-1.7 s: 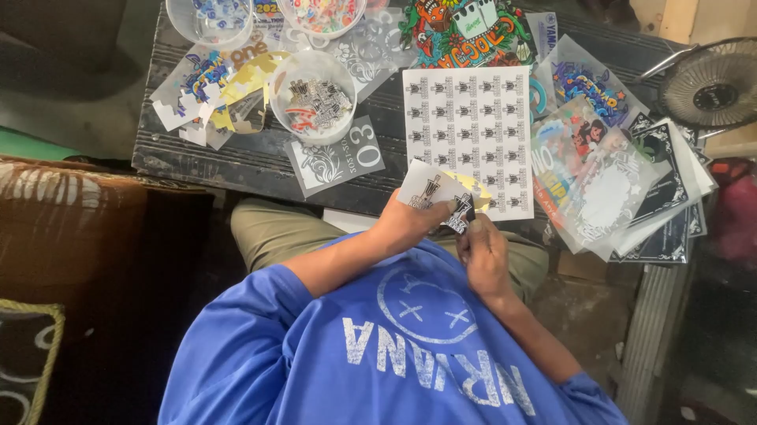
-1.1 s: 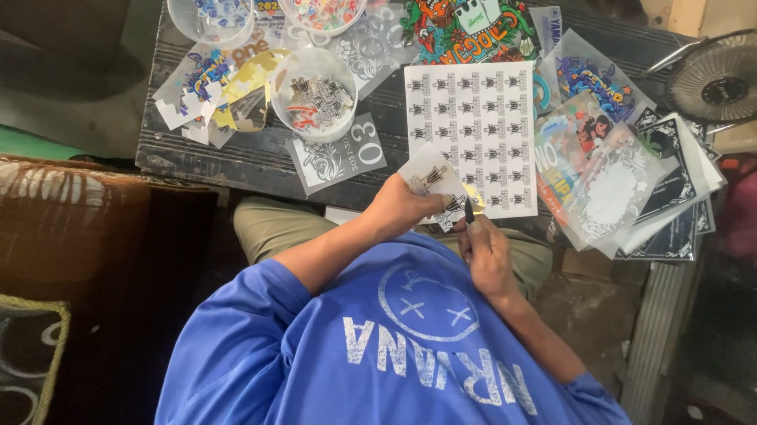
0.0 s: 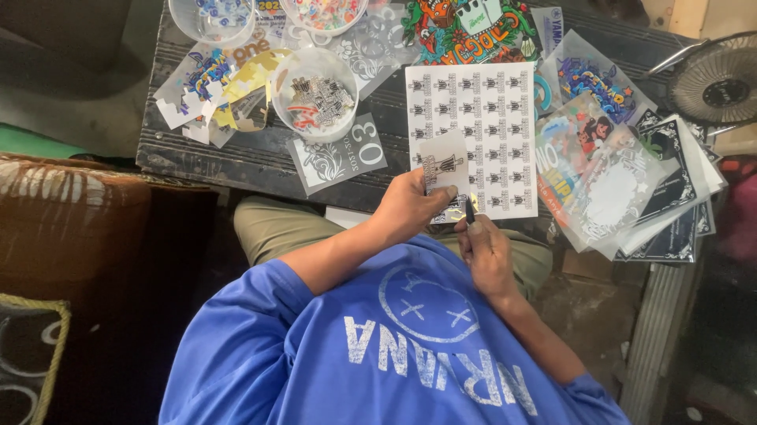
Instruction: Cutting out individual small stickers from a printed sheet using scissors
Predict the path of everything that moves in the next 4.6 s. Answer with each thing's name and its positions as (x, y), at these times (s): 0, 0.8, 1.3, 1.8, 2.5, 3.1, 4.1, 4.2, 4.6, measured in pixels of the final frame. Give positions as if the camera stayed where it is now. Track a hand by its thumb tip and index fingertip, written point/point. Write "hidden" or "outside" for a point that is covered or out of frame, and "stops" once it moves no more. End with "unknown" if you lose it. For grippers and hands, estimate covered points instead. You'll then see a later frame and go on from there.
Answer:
small translucent sticker strip with black logos: (446, 175) (449, 172) (446, 172) (451, 178) (463, 175) (463, 174) (470, 179) (470, 178) (464, 165)
left hand: (445, 189)/(450, 192) (442, 191)/(447, 189) (437, 191)/(444, 189) (447, 197)/(451, 197) (441, 192)/(430, 200) (448, 195)/(442, 203) (444, 188)/(437, 197) (444, 189)/(435, 197) (443, 179)/(434, 190)

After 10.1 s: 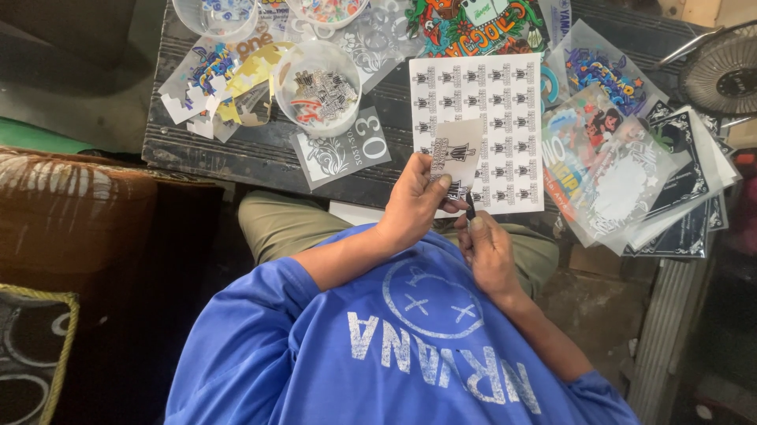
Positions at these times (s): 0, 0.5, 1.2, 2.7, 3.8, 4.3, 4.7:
small translucent sticker strip with black logos: (457, 162) (454, 161) (464, 166) (472, 192) (471, 199) (473, 199) (471, 193)
small black snip scissors: (470, 209) (469, 209) (468, 215) (459, 225) stops
left hand: (446, 178)/(448, 166) (444, 177)/(446, 166) (445, 181)/(447, 187) (449, 193)/(458, 179) (448, 197)/(459, 184) (449, 199)/(459, 189) (446, 194)/(448, 188)
right hand: (479, 215)/(454, 230) (479, 216)/(456, 231) (478, 222)/(456, 234) (469, 231)/(454, 247) stops

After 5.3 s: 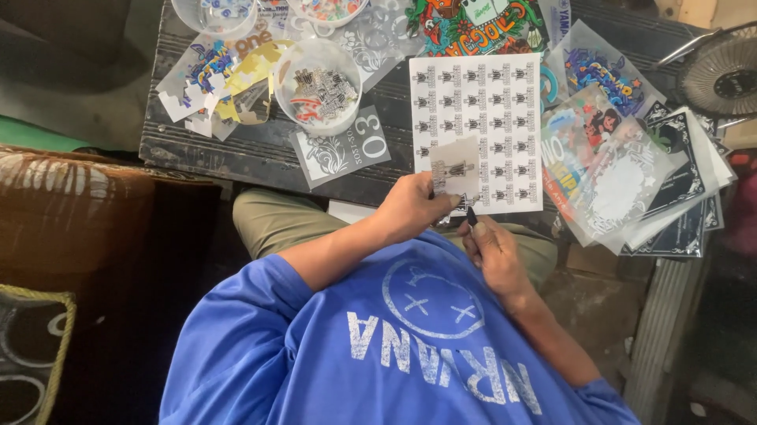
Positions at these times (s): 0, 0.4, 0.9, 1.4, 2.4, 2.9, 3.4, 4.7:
left hand: (453, 199)/(450, 204) (452, 202)/(452, 208) (459, 200)/(458, 206) (459, 201)/(460, 206) (458, 200)/(459, 206) (455, 200)/(459, 203) (453, 199)/(458, 203) (465, 222)/(462, 224)

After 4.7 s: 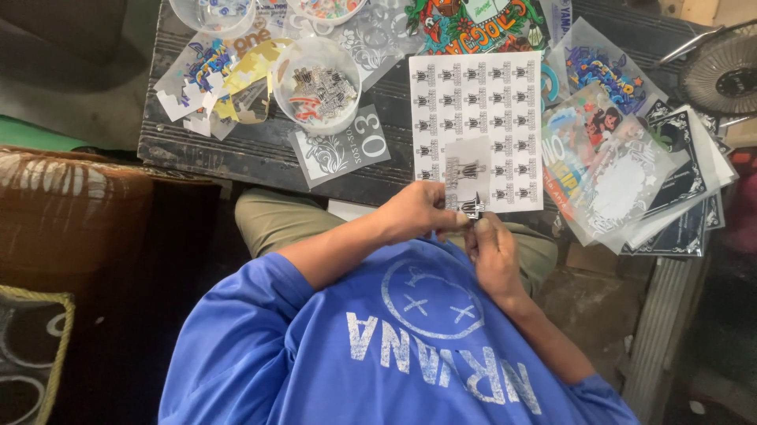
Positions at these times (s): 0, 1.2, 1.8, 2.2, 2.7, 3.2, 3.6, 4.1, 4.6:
small translucent sticker strip with black logos: (468, 179) (478, 191) (475, 194) (475, 195) (477, 197) (478, 196) stops
left hand: (465, 222)/(461, 224) (458, 186)/(456, 188) (442, 190)/(447, 187) (444, 190)/(449, 185) (445, 190)/(448, 188) (450, 191)/(453, 193) (454, 190)/(455, 195) stops
right hand: (487, 217)/(469, 243) (477, 218)/(455, 229) (473, 224)/(451, 235) (474, 222)/(452, 236) (474, 220)/(454, 239) (474, 221)/(454, 240) (478, 222)/(456, 236) stops

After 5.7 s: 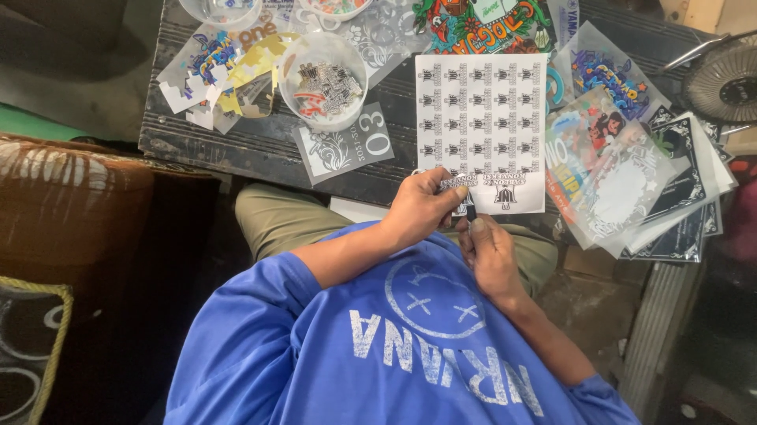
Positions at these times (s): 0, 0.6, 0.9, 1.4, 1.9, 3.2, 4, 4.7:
small translucent sticker strip with black logos: (485, 192) (486, 194) (486, 195) (485, 193) (484, 192) (478, 181) (466, 177) (456, 157)
small black snip scissors: (471, 213) (470, 214) (469, 216) (470, 214) (471, 213) (514, 175) (506, 166) (496, 215)
left hand: (459, 192)/(459, 199) (459, 192)/(458, 201) (461, 192)/(459, 202) (462, 193)/(462, 201) (462, 196)/(463, 203) (453, 202)/(453, 195) (457, 198)/(453, 203) (448, 174)/(439, 186)
right hand: (480, 218)/(457, 231) (479, 216)/(457, 233) (477, 220)/(455, 236) (479, 218)/(456, 233) (478, 216)/(461, 244) (489, 185)/(490, 197) (492, 178)/(484, 182) (507, 208)/(486, 196)

